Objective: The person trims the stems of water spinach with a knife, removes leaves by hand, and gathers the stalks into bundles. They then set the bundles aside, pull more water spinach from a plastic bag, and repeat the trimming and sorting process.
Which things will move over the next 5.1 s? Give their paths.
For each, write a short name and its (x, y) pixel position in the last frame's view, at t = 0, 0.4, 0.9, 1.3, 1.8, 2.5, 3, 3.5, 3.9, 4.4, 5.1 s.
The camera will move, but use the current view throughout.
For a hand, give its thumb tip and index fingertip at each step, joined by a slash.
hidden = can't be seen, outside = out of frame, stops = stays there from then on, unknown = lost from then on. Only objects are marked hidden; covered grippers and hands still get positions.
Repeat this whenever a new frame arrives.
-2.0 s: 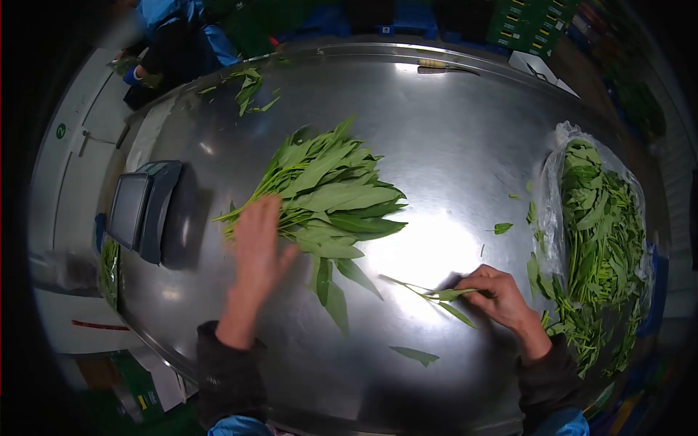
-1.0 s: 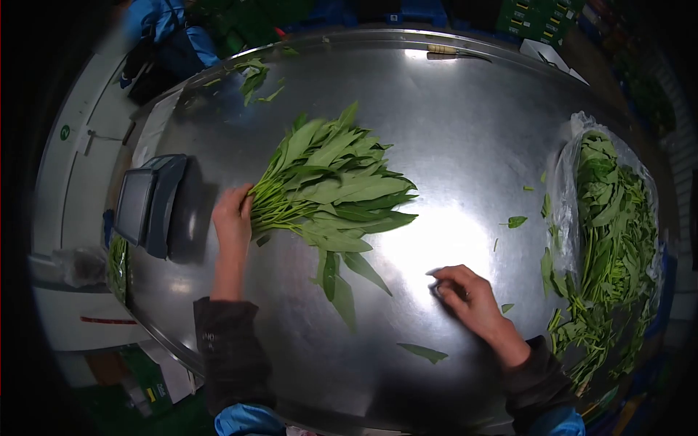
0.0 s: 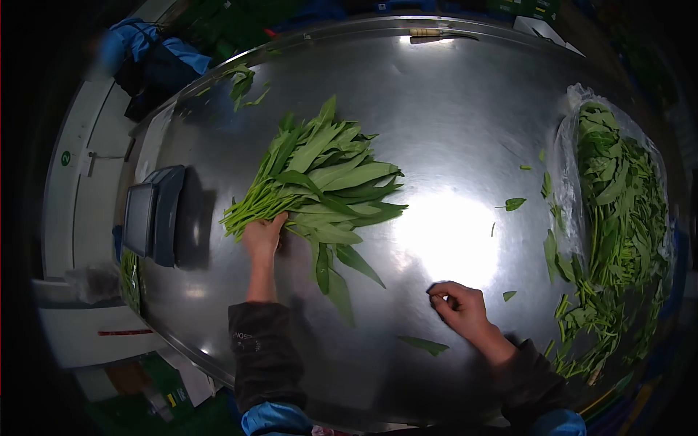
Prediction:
curved knife with wooden handle: hidden hidden hidden hidden hidden hidden (629, 352) (637, 334) (639, 300) (630, 306) (628, 309)
thick-stemmed bunch of water spinach: hidden hidden hidden hidden hidden hidden hidden (664, 193) (664, 193) (638, 162) (627, 153)
loose leaf and stem scraps: (589, 318) (589, 318) (589, 318) (589, 318) (589, 318) (589, 318) (581, 314) (609, 327) stops
left hand: (281, 215)/(274, 233) (264, 224)/(260, 224) (258, 228)/(250, 230) (255, 222)/(252, 225) (290, 254)/(295, 253) (492, 386)/(493, 368) (583, 313)/(577, 296) (622, 345)/(621, 327) (663, 212)/(663, 187) (643, 174)/(640, 154) (632, 166)/(628, 149)
right hand: (436, 299)/(435, 293) (436, 300)/(435, 293) (438, 300)/(437, 294) (439, 302)/(437, 294) (429, 333)/(428, 320) (604, 369)/(614, 362) (630, 359)/(632, 346) (631, 352)/(633, 341) (635, 317)/(636, 309) (629, 325)/(630, 314) (627, 326)/(628, 316)

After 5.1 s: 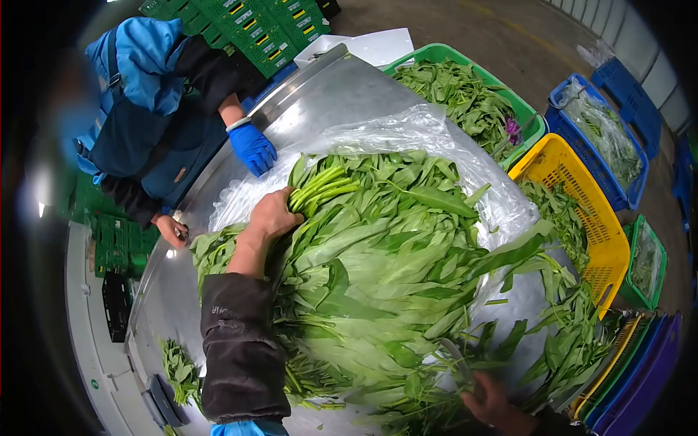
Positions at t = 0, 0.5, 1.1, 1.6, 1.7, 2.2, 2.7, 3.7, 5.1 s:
curved knife with wooden handle: (462, 368) (464, 368) (346, 206) (301, 205) (374, 191) (275, 172) (362, 339) outside outside
thick-stemmed bunch of water spinach: (273, 220) (237, 227) (212, 245) (208, 254) (191, 251) (201, 259) hidden outside outside
left hand: (298, 217)/(293, 194) (236, 213)/(235, 185) (207, 223)/(203, 199) (217, 236)/(199, 207) (199, 237)/(179, 211) (210, 254)/(184, 221) unknown
right hand: (460, 399)/(469, 376) (460, 399)/(472, 374) (313, 206)/(322, 187) (239, 231)/(251, 182) (311, 212)/(322, 172) (221, 191)/(228, 178) (314, 402)/(306, 366) outside outside

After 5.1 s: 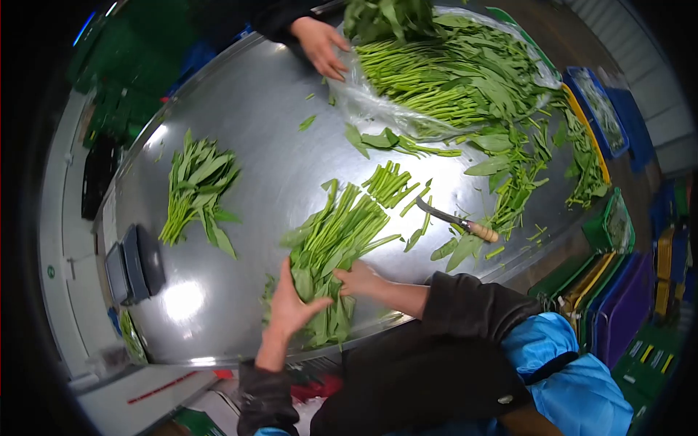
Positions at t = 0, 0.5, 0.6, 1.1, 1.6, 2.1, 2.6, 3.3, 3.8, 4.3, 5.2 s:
curved knife with wooden handle: (458, 221) (461, 222) (465, 220) (499, 195) stops
thick-stemmed bunch of water spinach: (325, 256) (332, 255) (330, 253) (362, 245) (362, 255) (387, 267) (398, 277) (382, 270) (377, 265) (383, 268) (392, 269)
left hand: (330, 302)/(287, 259) (316, 291)/(282, 254) (310, 293)/(274, 251) (312, 292)/(336, 245) (309, 315)/(334, 266) (344, 309)/(382, 280) (362, 318)/(396, 300) (324, 324)/(344, 291) (320, 330)/(335, 284) (329, 322)/(333, 272) (356, 319)/(313, 264)
right hand: (331, 267)/(334, 277) (479, 232)/(477, 215) (485, 234)/(483, 217) (487, 229)/(490, 207) (480, 173)/(469, 176) (477, 155)/(473, 166) (432, 185)/(419, 198) (451, 169)/(430, 170) (464, 159)/(458, 165) (482, 154)/(472, 156) (451, 220)/(431, 216)

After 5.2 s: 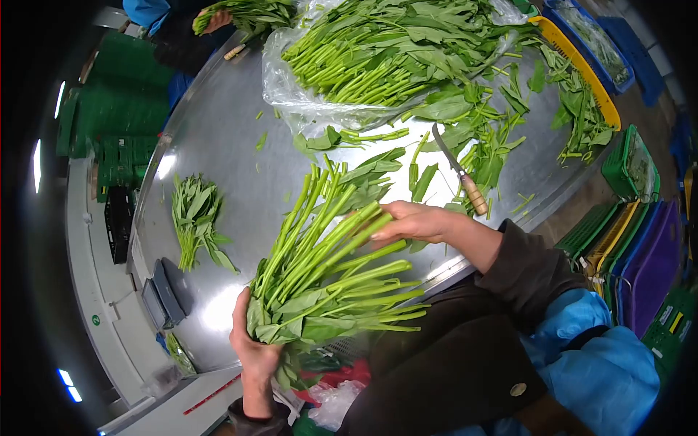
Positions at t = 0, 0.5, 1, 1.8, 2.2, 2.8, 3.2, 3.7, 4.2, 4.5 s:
thick-stemmed bunch of water spinach: (311, 283) (302, 283) (303, 294) (298, 290) (298, 291) (296, 295) (300, 294) (295, 296) stops
left hand: (291, 327)/(246, 287) (286, 328)/(243, 283) (285, 334)/(255, 284) (278, 330)/(253, 283) (281, 333)/(251, 289) (280, 331)/(249, 291) (286, 330)/(254, 291) (283, 333)/(249, 295) (292, 332)/(260, 293) (287, 331)/(256, 295)
right hand: (368, 226)/(355, 221) (328, 244)/(315, 234) (353, 224)/(358, 241) (325, 214)/(328, 236) (386, 160)/(401, 165) (383, 236)/(379, 239) (346, 248)/(345, 249) (400, 289)/(379, 260) (363, 260)/(358, 255) (416, 179)/(403, 182)

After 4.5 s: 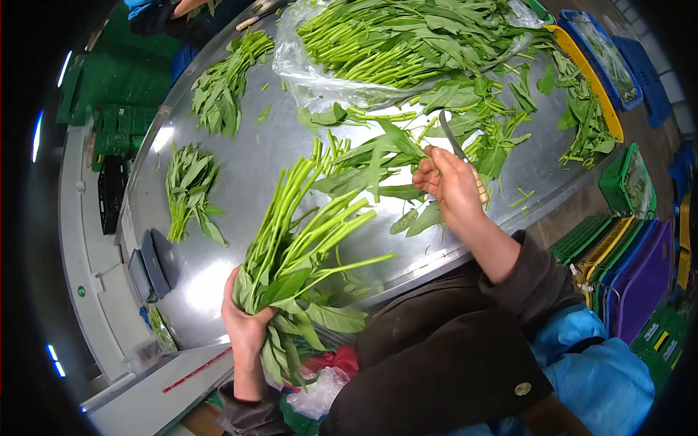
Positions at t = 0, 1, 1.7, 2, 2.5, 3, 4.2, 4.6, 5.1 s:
thick-stemmed bunch of water spinach: (286, 270) (292, 277) (258, 286) (261, 288) (281, 287) (281, 287) (272, 293) (266, 295) (259, 303)
left hand: (275, 306)/(246, 266) (282, 306)/(253, 264) (251, 329)/(245, 295) (260, 328)/(257, 293) (280, 331)/(269, 295) (279, 331)/(269, 294) (261, 343)/(270, 311) (260, 345)/(269, 314) (253, 350)/(265, 320)
right hand: (423, 158)/(409, 160) (317, 270)/(315, 254) (387, 152)/(386, 155) (306, 214)/(298, 188) (275, 205)/(282, 205) (326, 225)/(309, 220) (318, 267)/(339, 261) (321, 208)/(336, 225) (323, 198)/(320, 223)

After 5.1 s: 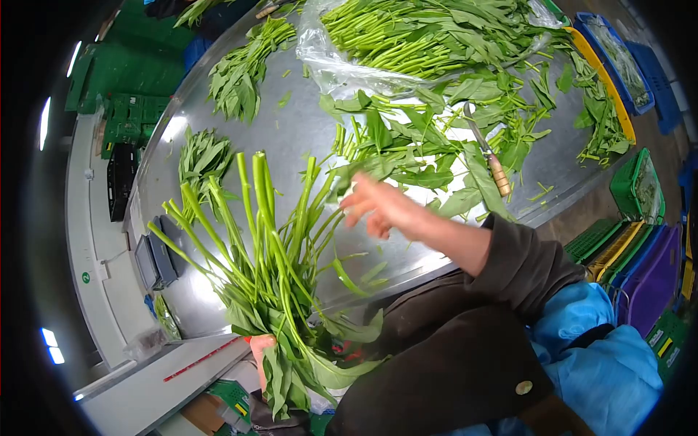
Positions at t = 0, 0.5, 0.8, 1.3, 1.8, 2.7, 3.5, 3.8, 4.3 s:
thick-stemmed bunch of water spinach: (275, 289) (267, 294) (251, 293) (243, 283) (247, 278) (290, 233) stops
left hand: (266, 339)/(279, 308) (252, 342)/(259, 310) (240, 341)/(246, 307) (230, 333)/(238, 296) (223, 323)/(237, 298) (265, 267)/(255, 224) (334, 267)/(310, 255) (340, 252)/(311, 242) (336, 249)/(303, 240)
right hand: (352, 178)/(344, 206) (325, 179)/(334, 197) (295, 251)/(307, 265) (288, 238)/(296, 221) (332, 152)/(326, 156) (396, 161)/(395, 151) (320, 243)/(318, 235) (336, 240)/(336, 238) (315, 213)/(308, 209)

